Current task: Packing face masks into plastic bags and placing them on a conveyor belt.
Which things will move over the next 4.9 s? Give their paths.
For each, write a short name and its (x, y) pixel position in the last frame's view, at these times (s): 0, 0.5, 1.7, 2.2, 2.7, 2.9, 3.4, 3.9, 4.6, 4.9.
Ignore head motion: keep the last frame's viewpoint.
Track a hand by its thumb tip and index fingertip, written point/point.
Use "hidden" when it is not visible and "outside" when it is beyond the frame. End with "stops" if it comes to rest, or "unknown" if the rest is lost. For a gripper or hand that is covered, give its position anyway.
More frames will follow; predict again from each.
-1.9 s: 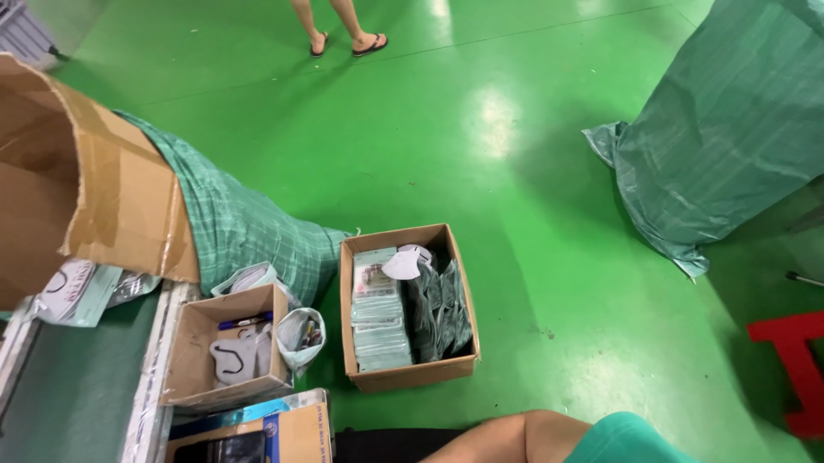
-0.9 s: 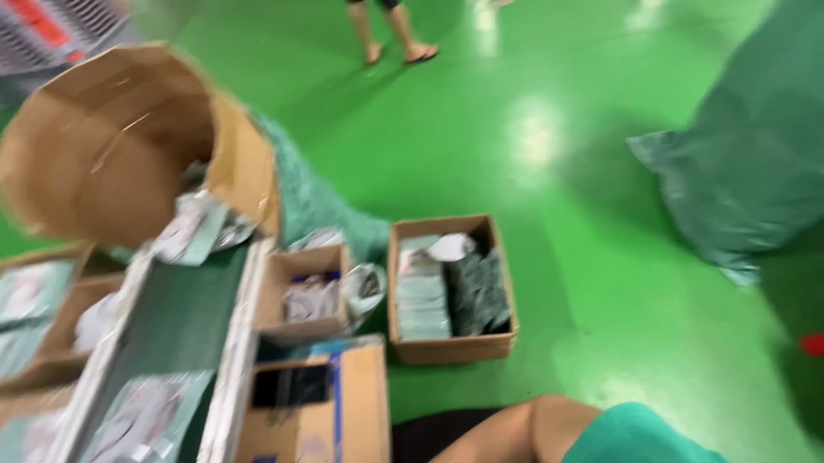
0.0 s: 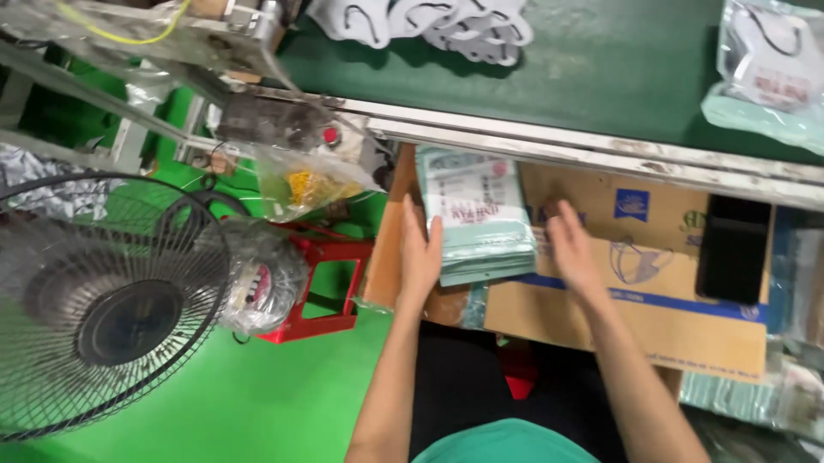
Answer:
bunch of white face masks: (474, 26) (452, 3) (500, 259) (649, 283) (645, 285) (631, 277) (610, 269) (521, 258) (553, 272) (560, 245)
mint-green printed plastic bag: hidden hidden hidden hidden hidden hidden (473, 209) (460, 224) (539, 216) (543, 227)
left hand: (437, 219)/(406, 196) (441, 247)/(411, 215) (469, 267)/(457, 255) (633, 320)/(619, 237) (634, 322)/(626, 238) (623, 293)/(598, 237) (500, 261)/(500, 245) (483, 257)/(489, 250) (539, 273)/(531, 249) (557, 280)/(552, 265)
right hand: (554, 223)/(560, 203) (476, 78)/(427, 28) (518, 108)/(506, 93) (635, 320)/(701, 251) (618, 320)/(704, 252) (631, 309)/(665, 269) (641, 279)/(650, 259) (542, 243)/(553, 229) (584, 277)/(594, 252) (581, 293)/(572, 287)

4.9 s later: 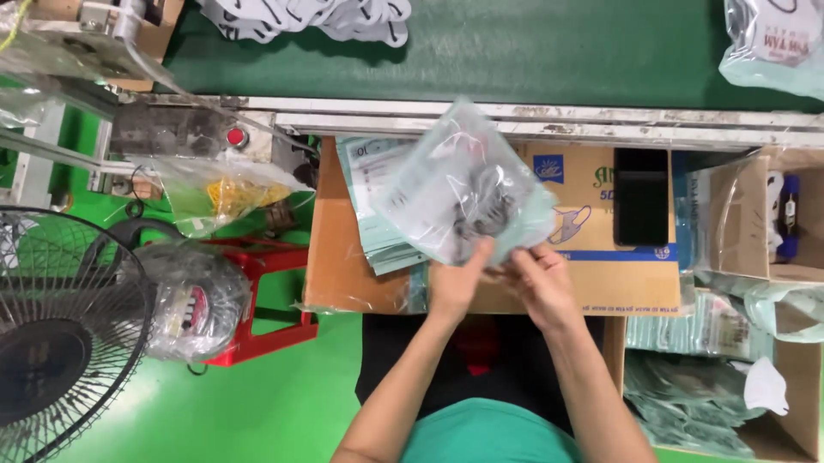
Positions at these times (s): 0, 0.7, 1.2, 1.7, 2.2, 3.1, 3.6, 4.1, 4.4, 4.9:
bunch of white face masks: (483, 206) (503, 246) (522, 284) (524, 279) (650, 201) outside hidden hidden hidden hidden
mint-green printed plastic bag: (463, 190) (526, 251) (529, 264) (533, 261) (654, 186) outside hidden hidden hidden hidden
bunch of white face masks: (360, 18) (360, 18) (360, 18) (360, 18) (360, 18) (548, 222) (550, 234) (529, 208) (444, 213) (478, 215)
mint-green printed plastic bag: hidden hidden hidden hidden hidden hidden hidden (394, 180) (394, 175) (441, 167)
left hand: (485, 240)/(480, 227) (517, 256)/(519, 239) (488, 248)/(488, 241) (513, 252)/(511, 245) (460, 235)/(462, 211) (527, 245)/(514, 183) (544, 270)/(520, 193) (414, 222)/(412, 214) (409, 215)/(415, 200) (470, 237)/(461, 225)
right hand: (512, 250)/(504, 246) (529, 273)/(530, 261) (585, 231)/(590, 228) (543, 255)/(544, 256) (452, 112)/(442, 36) (551, 247)/(602, 167) (531, 262)/(587, 189) (550, 207)/(540, 200) (454, 205)/(457, 184) (499, 213)/(509, 197)

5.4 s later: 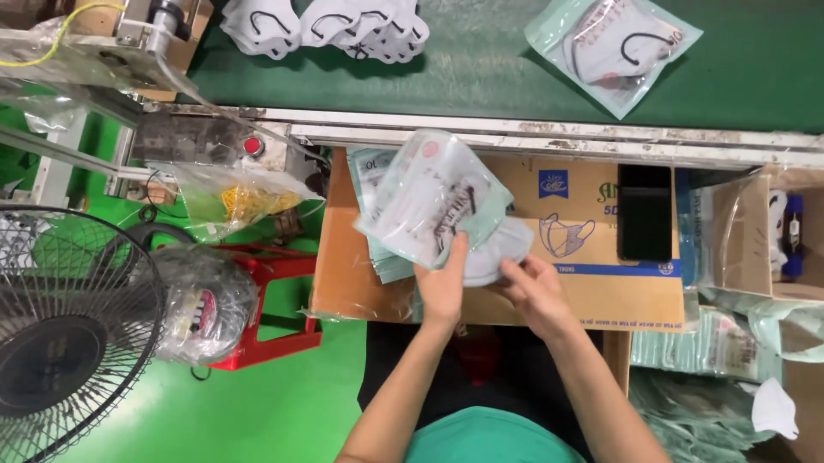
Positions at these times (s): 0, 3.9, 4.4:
bunch of white face masks: hidden (370, 3) (340, 7)
left hand: (471, 241)/(459, 221) (406, 242)/(405, 219) (421, 254)/(412, 218)
right hand: (520, 257)/(511, 243) (805, 154)/(791, 133) (362, 48)/(323, 21)

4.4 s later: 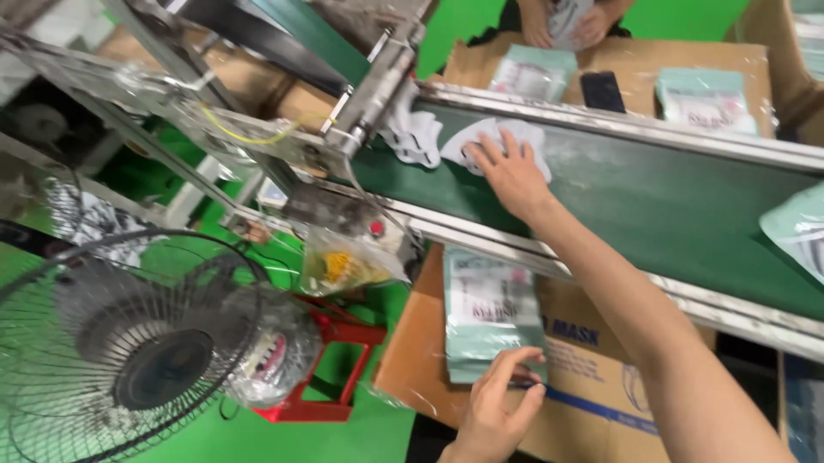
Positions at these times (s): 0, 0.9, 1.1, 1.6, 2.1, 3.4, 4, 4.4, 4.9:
bunch of white face masks: (497, 147) (661, 414) (663, 427) (659, 388) (554, 377) hidden outside outside (628, 459)
mint-green printed plastic bag: hidden hidden hidden (505, 310) (516, 318) (629, 407) (653, 442) (650, 459) (629, 437)
left hand: (540, 389)/(537, 350) (631, 441)/(618, 349) (640, 440)/(621, 348) (531, 371)/(536, 358) (521, 355)/(531, 344) (617, 434)/(627, 405) (591, 405)/(593, 395) (614, 424)/(613, 417) (613, 406)/(614, 397)
right hand: (501, 177)/(475, 152) (636, 428)/(701, 370) (633, 431)/(697, 374) (680, 393)/(672, 372) (570, 363)/(572, 350) (650, 421)/(652, 400) (712, 429)/(719, 426) (692, 438)/(694, 434) (670, 456)/(669, 440)

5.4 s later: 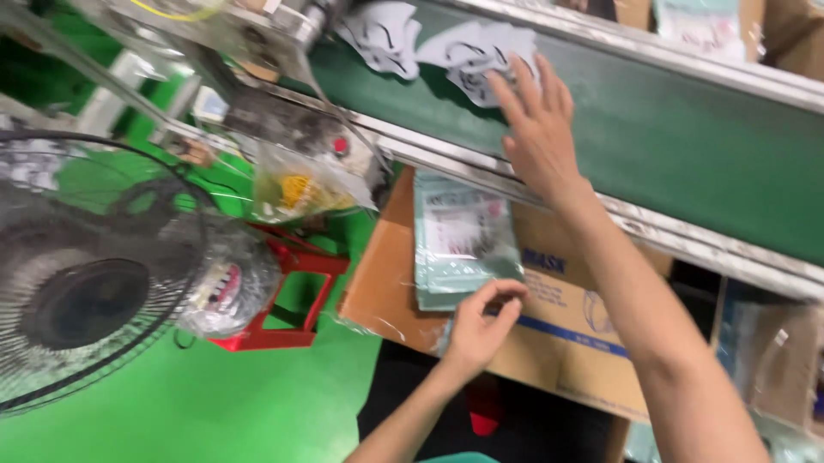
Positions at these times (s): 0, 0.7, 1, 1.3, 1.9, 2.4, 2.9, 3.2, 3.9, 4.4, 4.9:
bunch of white face masks: (479, 59) (611, 302) (601, 321) (592, 322) (509, 285) (552, 292) (537, 281) (556, 254) (570, 352) (536, 358) (598, 342)
mint-green printed plastic bag: hidden hidden hidden hidden (460, 221) (518, 238) (494, 222) (547, 243) (571, 336) (537, 345) (610, 326)
left hand: (517, 302)/(524, 290) (573, 317)/(573, 272) (586, 362)/(586, 277) (578, 346)/(580, 279) (482, 280)/(485, 273) (544, 312)/(552, 302) (537, 295)/(534, 278) (579, 358)/(578, 356) (569, 328)/(574, 315) (572, 331)/(570, 324) (554, 298)/(559, 285)
right hand: (515, 133)/(502, 76) (608, 333)/(689, 274) (582, 350)/(646, 296) (579, 355)/(638, 306) (540, 285)/(538, 268) (566, 298)/(576, 288) (575, 316)/(574, 307) (599, 316)/(590, 311) (665, 342)/(680, 331) (625, 338)/(625, 335) (666, 355)/(660, 344)

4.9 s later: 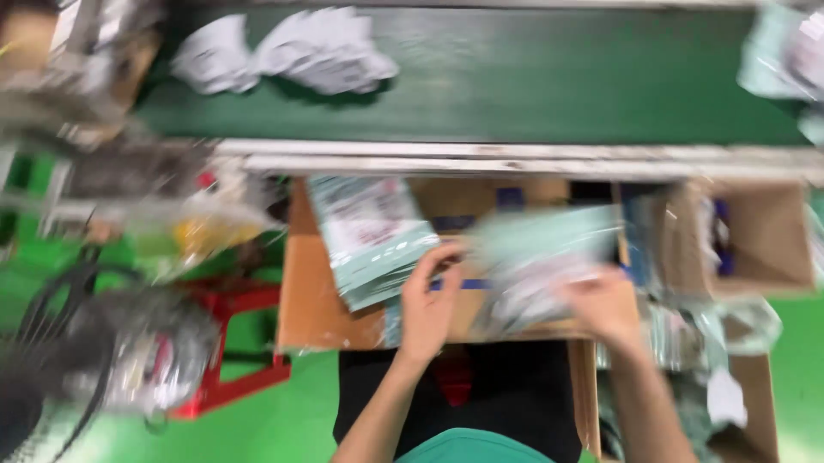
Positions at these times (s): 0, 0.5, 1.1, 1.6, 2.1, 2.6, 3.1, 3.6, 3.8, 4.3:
bunch of white face masks: (534, 286) (562, 68) stops
mint-green printed plastic bag: (541, 268) (560, 64) stops
bunch of white face masks: (324, 51) (289, 49) (492, 257) (534, 287) (532, 246) (465, 236) (465, 243) (427, 272) (439, 281) (460, 270)
mint-green printed plastic bag: hidden hidden hidden hidden (376, 220) (376, 220) (373, 229) (373, 247) (385, 239) (439, 236)
left hand: (455, 270)/(457, 255) (409, 289)/(413, 273) (468, 268)/(453, 241) (519, 310)/(485, 238) (423, 271)/(422, 261) (393, 258)/(391, 252) (391, 269)/(388, 263) (394, 272)/(397, 264) (404, 272)/(408, 262) (437, 281)/(408, 256)
right hand: (574, 283)/(568, 274) (336, 97)/(280, 59) (514, 283)/(533, 213) (511, 303)/(562, 236) (549, 245)/(544, 227) (489, 226)/(472, 218) (489, 224)/(471, 218) (450, 256)/(450, 241) (453, 267)/(451, 255) (490, 262)/(495, 250)

